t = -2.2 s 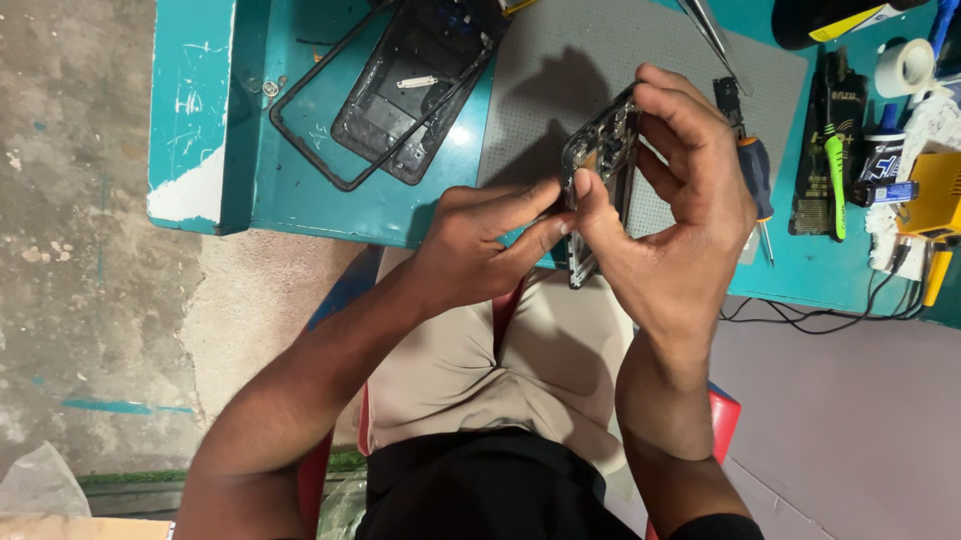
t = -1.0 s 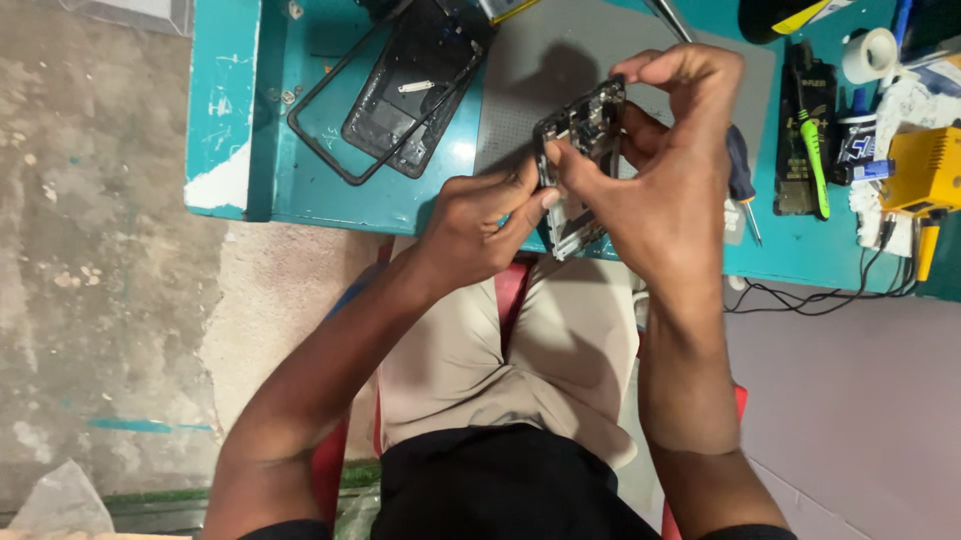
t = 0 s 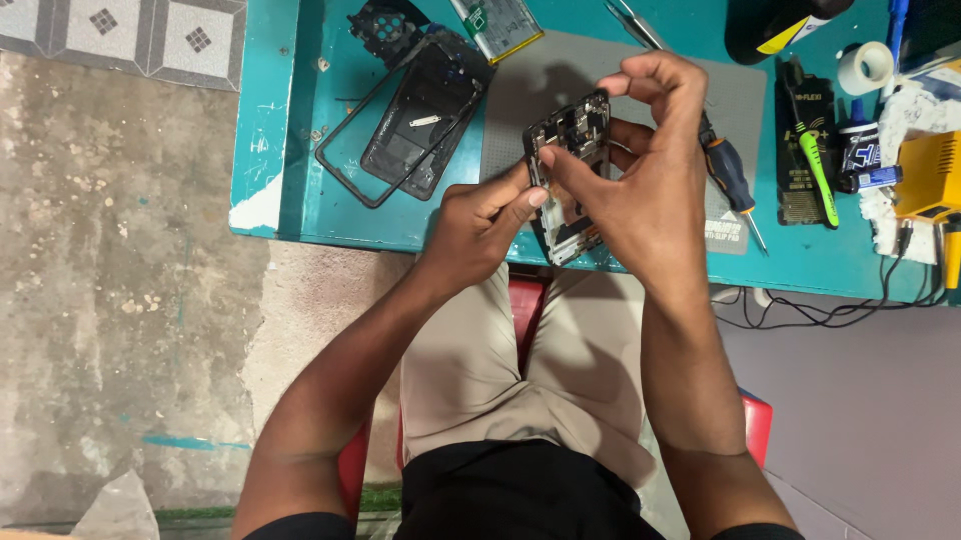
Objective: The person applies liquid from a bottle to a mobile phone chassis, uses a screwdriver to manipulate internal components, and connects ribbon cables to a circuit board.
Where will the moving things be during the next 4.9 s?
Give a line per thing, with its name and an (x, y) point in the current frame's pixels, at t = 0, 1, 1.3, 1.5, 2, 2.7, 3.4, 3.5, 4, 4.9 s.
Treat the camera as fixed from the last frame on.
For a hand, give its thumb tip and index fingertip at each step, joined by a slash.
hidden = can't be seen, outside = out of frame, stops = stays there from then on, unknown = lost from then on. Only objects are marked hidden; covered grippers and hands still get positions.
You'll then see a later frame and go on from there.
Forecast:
opened phone chassis: (568, 174) (568, 176) (568, 176) (568, 177) (556, 234) (542, 261) (540, 263) (540, 263) (539, 260) (542, 253)
left hand: (540, 197)/(546, 147) (540, 199)/(544, 154) (541, 200)/(541, 156) (537, 198)/(535, 151) (540, 202)/(559, 170) (553, 231)/(563, 205) (553, 230)/(562, 211) (551, 229)/(561, 209) (546, 228)/(561, 204) (554, 223)/(561, 201)
right hand: (546, 154)/(635, 77) (543, 149)/(641, 73) (544, 156)/(639, 74) (543, 149)/(634, 80) (572, 176)/(592, 171) (585, 215)/(586, 207) (583, 215)/(589, 216) (585, 215)/(591, 215) (586, 211)/(581, 207) (592, 209)/(580, 200)

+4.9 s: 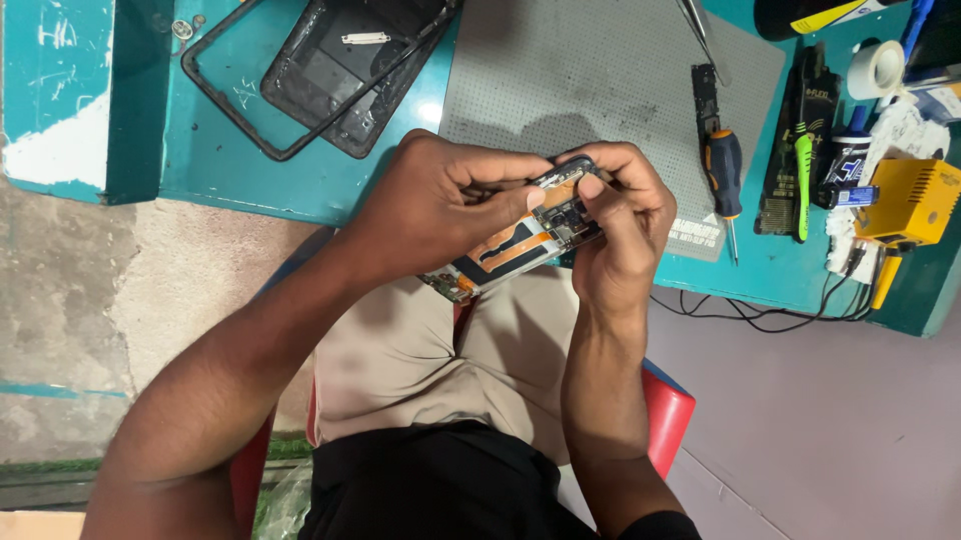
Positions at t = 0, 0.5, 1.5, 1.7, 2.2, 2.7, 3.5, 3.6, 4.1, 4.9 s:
left hand: (541, 197)/(554, 165) (532, 197)/(553, 170) (508, 193)/(550, 163) (508, 193)/(552, 159) (509, 195)/(548, 158) (506, 190)/(548, 157) (505, 193)/(548, 157) (506, 194)/(550, 163) (519, 185)/(541, 156) (527, 193)/(544, 157)
right hand: (590, 181)/(577, 163) (592, 177)/(579, 162) (560, 184)/(571, 161) (560, 181)/(572, 158) (558, 187)/(573, 156) (560, 188)/(574, 160) (561, 184)/(574, 153) (561, 181)/(571, 153) (554, 181)/(564, 151) (563, 175)/(564, 160)

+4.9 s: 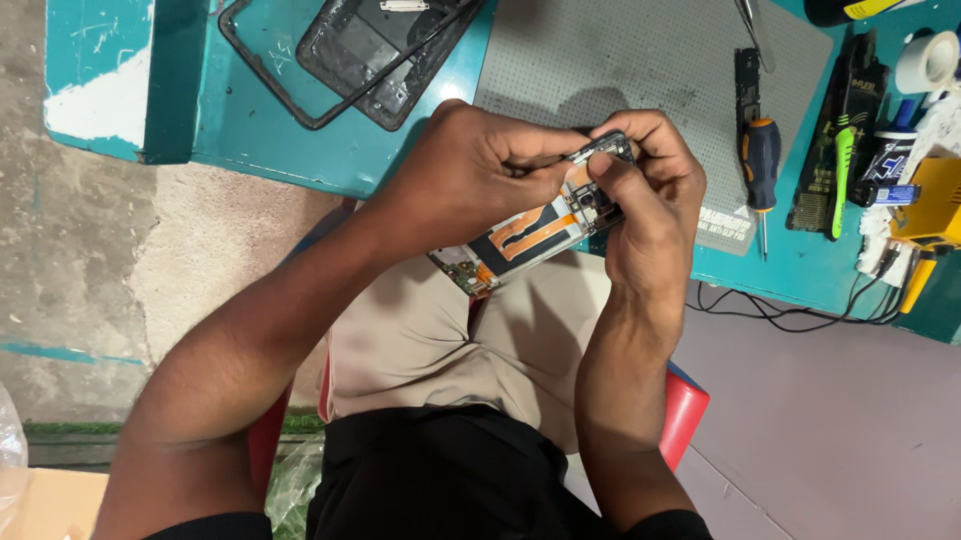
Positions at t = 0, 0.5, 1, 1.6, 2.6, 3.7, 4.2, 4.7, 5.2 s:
left hand: (566, 173)/(584, 136) (570, 178)/(585, 143) (569, 174)/(583, 150) (569, 168)/(581, 141) (553, 151)/(563, 122) (550, 155)/(556, 128) stops
right hand: (602, 156)/(604, 140) (611, 155)/(610, 149) (609, 162)/(612, 152) (594, 153)/(601, 138) (662, 205)/(630, 148) (660, 185)/(629, 152) stops

